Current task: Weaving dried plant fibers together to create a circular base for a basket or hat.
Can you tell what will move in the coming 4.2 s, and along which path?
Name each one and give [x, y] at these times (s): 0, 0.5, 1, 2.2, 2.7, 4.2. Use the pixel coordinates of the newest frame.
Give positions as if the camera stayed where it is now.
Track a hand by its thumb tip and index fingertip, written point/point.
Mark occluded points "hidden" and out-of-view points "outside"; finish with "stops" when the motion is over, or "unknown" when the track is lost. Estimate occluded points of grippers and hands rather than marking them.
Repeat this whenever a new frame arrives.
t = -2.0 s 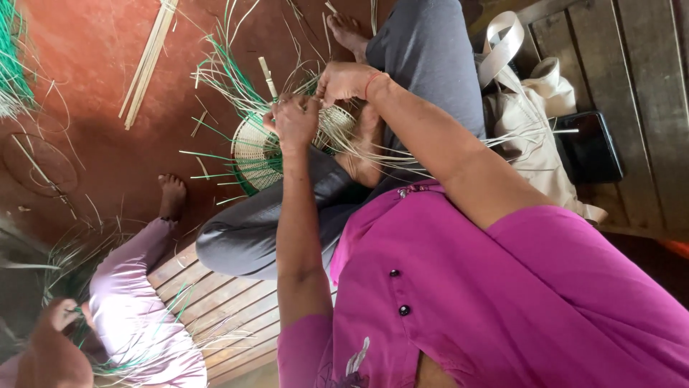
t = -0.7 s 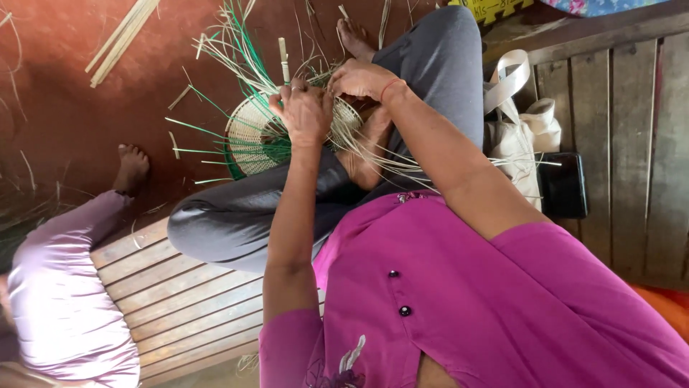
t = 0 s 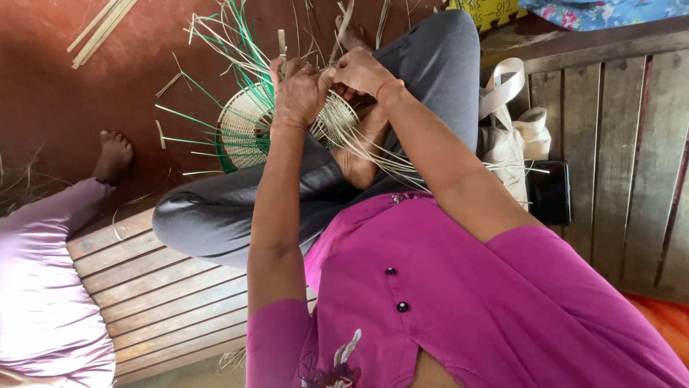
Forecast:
left hand: [332, 68]/[322, 79] [319, 78]/[313, 82] [211, 76]/[211, 77] [308, 121]/[304, 126] [309, 114]/[312, 119] [332, 77]/[324, 83]
right hand: [333, 75]/[335, 84] [332, 83]/[339, 69] [333, 86]/[332, 88] [337, 77]/[334, 79] [339, 91]/[334, 85] [336, 78]/[332, 81]

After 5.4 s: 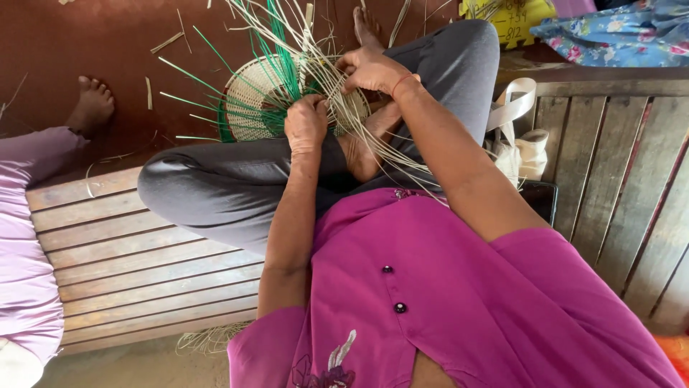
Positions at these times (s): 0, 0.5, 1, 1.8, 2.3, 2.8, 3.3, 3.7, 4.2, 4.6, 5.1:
round woven basket with green and cream fibers: [295, 102] [295, 104] [296, 101] [294, 96] [300, 95] [303, 96] [311, 100] [308, 100] [314, 99] [300, 97] [297, 90]
left hand: [324, 104]/[321, 102] [323, 106]/[321, 101] [319, 104]/[318, 103] [113, 128]/[103, 120] [73, 113]/[61, 95] [274, 129]/[274, 99] outside outside outside [139, 173]/[112, 151] [341, 83]/[333, 70]
right hand: [346, 92]/[336, 69] [345, 72]/[341, 76] [344, 74]/[340, 74] [343, 66]/[339, 70] [348, 67]/[343, 70] [352, 69]/[348, 72] [359, 72]/[352, 74] [357, 73]/[351, 77] [365, 75]/[361, 81] [360, 90]/[365, 74] [352, 110]/[351, 112]

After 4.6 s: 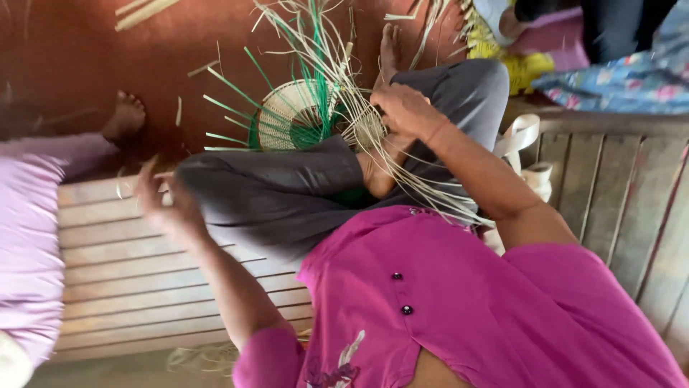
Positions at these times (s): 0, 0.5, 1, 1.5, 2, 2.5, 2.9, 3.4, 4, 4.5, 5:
left hand: [172, 179]/[152, 157] [356, 110]/[349, 99] [354, 118]/[349, 111] [354, 118]/[338, 88] [347, 115]/[346, 109] [346, 116]/[344, 108] [351, 116]/[343, 103] [355, 112]/[348, 108] [353, 116]/[338, 104] [346, 120]/[343, 107] [347, 118]/[332, 111]
right hand: [373, 116]/[378, 102] [366, 132]/[365, 134] [371, 66]/[365, 62] [362, 112]/[355, 107] [366, 110]/[368, 104] [361, 115]/[369, 110] [370, 121]/[364, 109] [363, 103]/[367, 97] [348, 90]/[353, 87] [357, 113]/[359, 108] [349, 108]/[356, 106]

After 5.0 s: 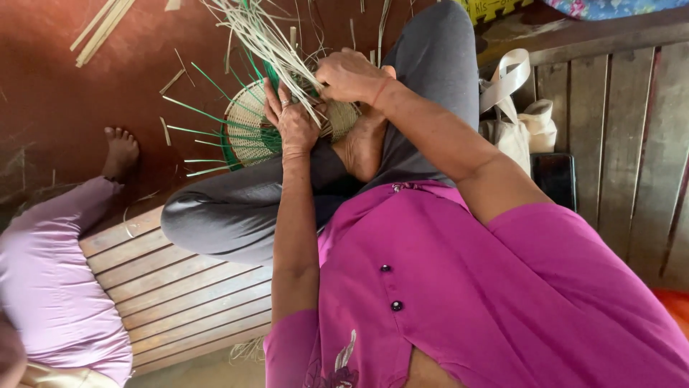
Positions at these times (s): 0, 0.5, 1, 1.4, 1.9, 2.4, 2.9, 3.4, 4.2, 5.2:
left hand: [325, 104]/[308, 99] [320, 101]/[308, 94] [326, 103]/[299, 82] [322, 101]/[300, 85] [321, 104]/[300, 91] [322, 102]/[303, 94] [316, 102]/[303, 98] [318, 102]/[301, 93] [319, 98]/[292, 82] [314, 96]/[302, 85]
right hand: [323, 94]/[331, 90] [323, 97]/[327, 93] [316, 85]/[318, 86] [326, 96]/[327, 93] [327, 103]/[328, 101] [305, 81]/[307, 83] [325, 96]/[331, 91] [322, 99]/[325, 98] [311, 83]/[324, 83] [333, 88]/[329, 86]

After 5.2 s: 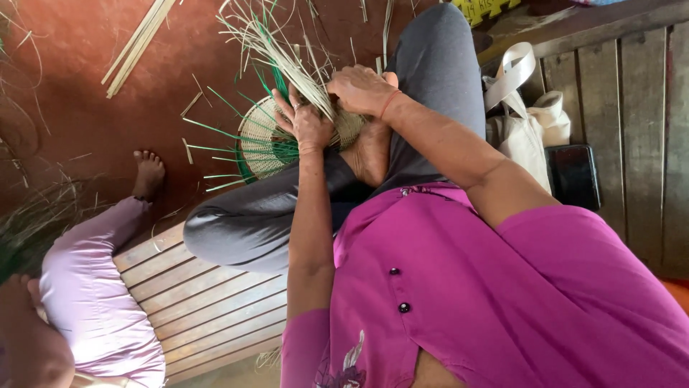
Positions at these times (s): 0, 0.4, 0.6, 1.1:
right hand: [343, 97]/[339, 95] [343, 102]/[339, 98] [341, 93]/[336, 90] [330, 85]/[329, 86]

